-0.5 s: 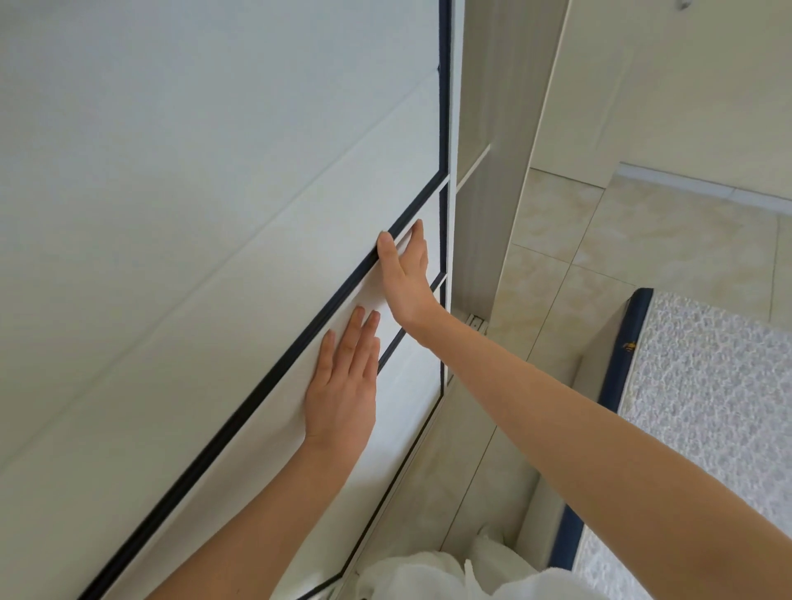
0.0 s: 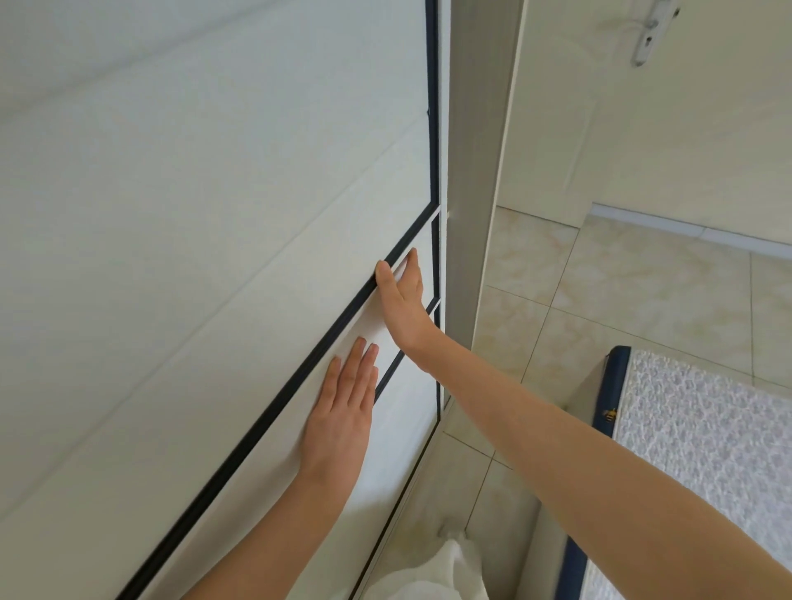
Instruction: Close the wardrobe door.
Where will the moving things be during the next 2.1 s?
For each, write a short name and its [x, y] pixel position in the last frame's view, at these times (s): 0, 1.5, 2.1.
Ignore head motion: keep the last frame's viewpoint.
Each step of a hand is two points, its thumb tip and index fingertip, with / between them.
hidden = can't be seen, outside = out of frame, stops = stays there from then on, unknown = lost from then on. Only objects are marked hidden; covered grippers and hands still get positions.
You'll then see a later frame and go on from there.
white sliding wardrobe door with black trim: [301, 315] [371, 231] [347, 261]
left hand: [358, 407]/[370, 352] [423, 308]/[431, 269] [396, 368]/[404, 347]
right hand: [380, 261]/[412, 247] [455, 166]/[471, 161] [429, 269]/[437, 247]

